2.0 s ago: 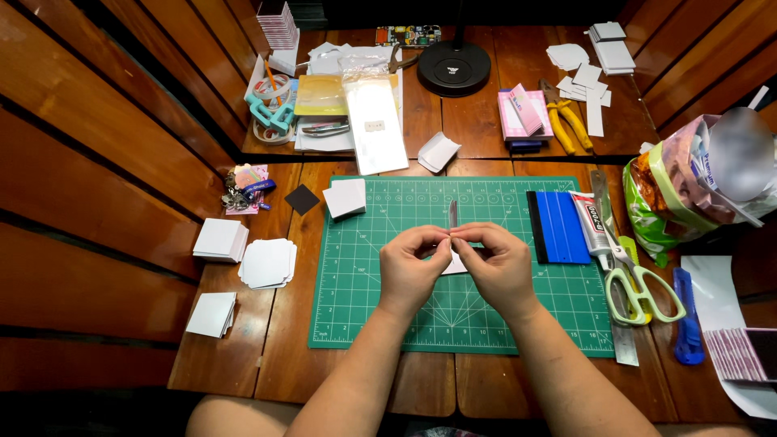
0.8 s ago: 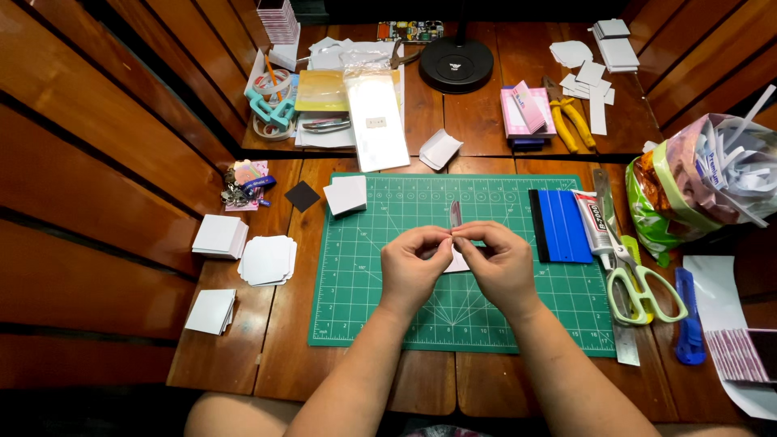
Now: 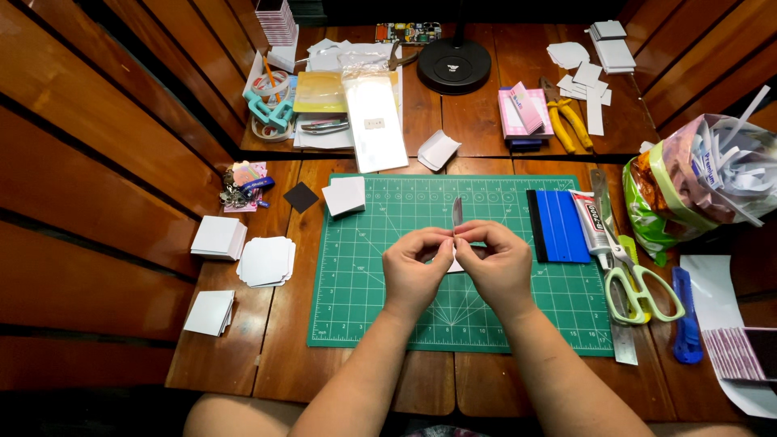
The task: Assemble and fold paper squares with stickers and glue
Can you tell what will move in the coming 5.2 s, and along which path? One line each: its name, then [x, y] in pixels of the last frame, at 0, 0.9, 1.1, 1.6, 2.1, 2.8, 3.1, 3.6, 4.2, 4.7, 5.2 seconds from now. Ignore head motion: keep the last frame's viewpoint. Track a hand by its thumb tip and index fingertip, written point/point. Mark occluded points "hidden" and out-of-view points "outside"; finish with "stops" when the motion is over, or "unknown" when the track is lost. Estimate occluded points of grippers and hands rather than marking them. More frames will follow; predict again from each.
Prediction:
white notched sticker sheet with pink front: [458, 225] [451, 236] [451, 238] [460, 238] [454, 242] [457, 246] [457, 241] [454, 242] [437, 231] [444, 246] [453, 248]
left hand: [452, 242]/[450, 239] [451, 241]/[447, 239] [452, 241]/[449, 240] [474, 252]/[459, 240] [460, 244]/[452, 242] [446, 239]/[437, 224] [449, 239]/[436, 218] [451, 240]/[440, 232] [436, 229]/[427, 231] [444, 240]/[437, 237] [452, 243]/[446, 240]
right hand: [456, 239]/[459, 238] [455, 244]/[454, 240] [458, 243]/[457, 241] [464, 240]/[463, 240] [463, 236]/[460, 237] [468, 230]/[464, 230] [474, 227]/[469, 228] [474, 229]/[465, 225] [457, 235]/[453, 238] [456, 242]/[456, 240] [454, 246]/[458, 240]

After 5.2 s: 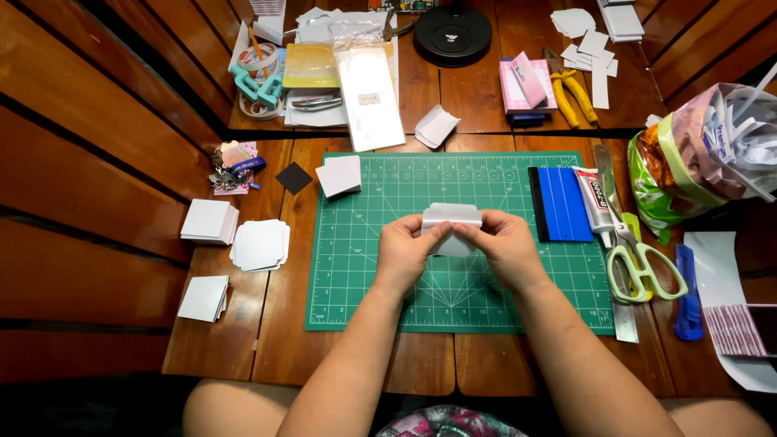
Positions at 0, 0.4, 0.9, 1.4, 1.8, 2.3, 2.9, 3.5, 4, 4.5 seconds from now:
white notched sticker sheet with pink front: [452, 229] [452, 228] [452, 230] [452, 233] [451, 234] [450, 225] [387, 208] [463, 157] [480, 151] [477, 151]
white square card: [453, 250] [453, 250] [453, 250] [453, 250] [453, 250] [453, 250] [447, 237] [489, 167] [482, 162] [479, 160]
left hand: [451, 224]/[444, 221] [451, 223]/[444, 222] [451, 225]/[444, 220] [452, 228]/[444, 225] [448, 229]/[439, 228] [441, 228]/[441, 218] [379, 206]/[379, 198] [444, 159]/[454, 144] [452, 159]/[470, 144] [463, 162]/[473, 142]
right hand: [453, 227]/[457, 221] [455, 225]/[458, 220] [454, 225]/[458, 222] [456, 227]/[460, 228] [465, 224]/[472, 229] [472, 216]/[467, 215] [462, 260]/[453, 221] [491, 193]/[521, 140] [484, 182]/[502, 143] [481, 181]/[498, 142]

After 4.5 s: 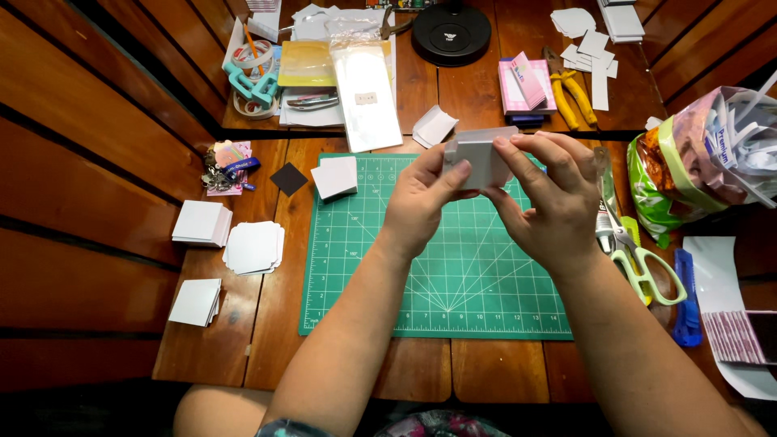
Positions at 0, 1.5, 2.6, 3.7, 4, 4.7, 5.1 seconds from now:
white square card: [483, 164] [485, 168] [481, 172] [482, 172] [481, 172] [470, 175] [473, 175]
right hand: [481, 183]/[500, 143] [514, 160]/[520, 146] [508, 162]/[514, 153] [507, 159]/[510, 153] [508, 158]/[511, 153] [499, 166]/[507, 154] [503, 167]/[508, 156]

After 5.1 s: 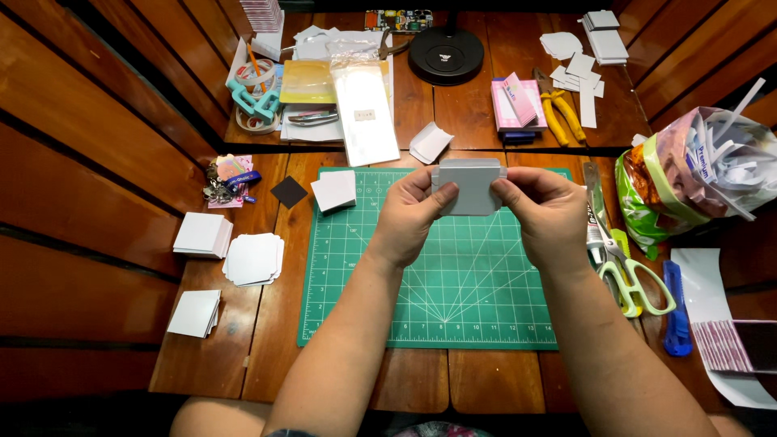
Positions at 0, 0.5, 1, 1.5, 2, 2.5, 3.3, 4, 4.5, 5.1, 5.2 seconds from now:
white notched sticker sheet with pink front: [469, 181] [479, 182] [481, 186] [485, 187] [485, 189] [481, 191] [479, 193] [476, 201] stops
white square card: [469, 191] [479, 192] [481, 195] [484, 198] [484, 200] [480, 203] [478, 204] [477, 212] stops
left hand: [457, 184]/[460, 167] [469, 186]/[471, 174] [472, 188]/[474, 177] [476, 191]/[480, 178] [482, 188]/[481, 183] [474, 184]/[475, 179] [468, 186]/[470, 186] [474, 196]/[471, 199] [474, 200]/[474, 193] [466, 196]/[472, 195] [466, 196]/[472, 194]
right hand: [497, 183]/[502, 173] [498, 180]/[501, 169] [500, 182]/[501, 172] [502, 182]/[505, 172] [504, 185]/[507, 178] [496, 188]/[497, 187] [494, 190]/[494, 188] [488, 193]/[490, 199] stops

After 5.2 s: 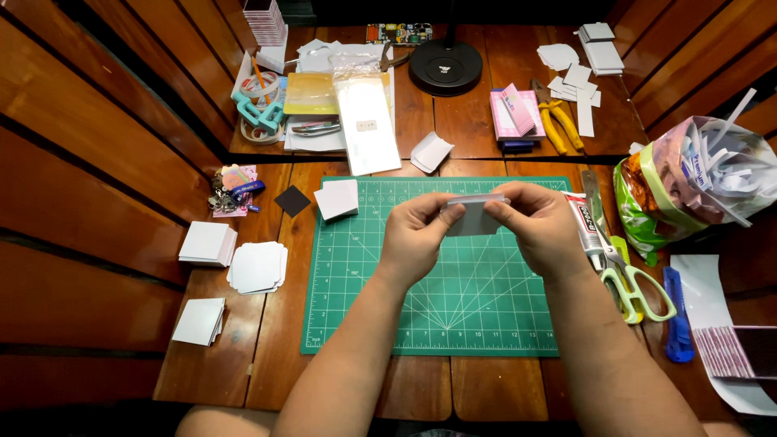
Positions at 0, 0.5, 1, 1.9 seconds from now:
right hand: [484, 202]/[489, 204] [478, 209]/[488, 203] [505, 210]/[507, 194] [499, 212]/[492, 202]

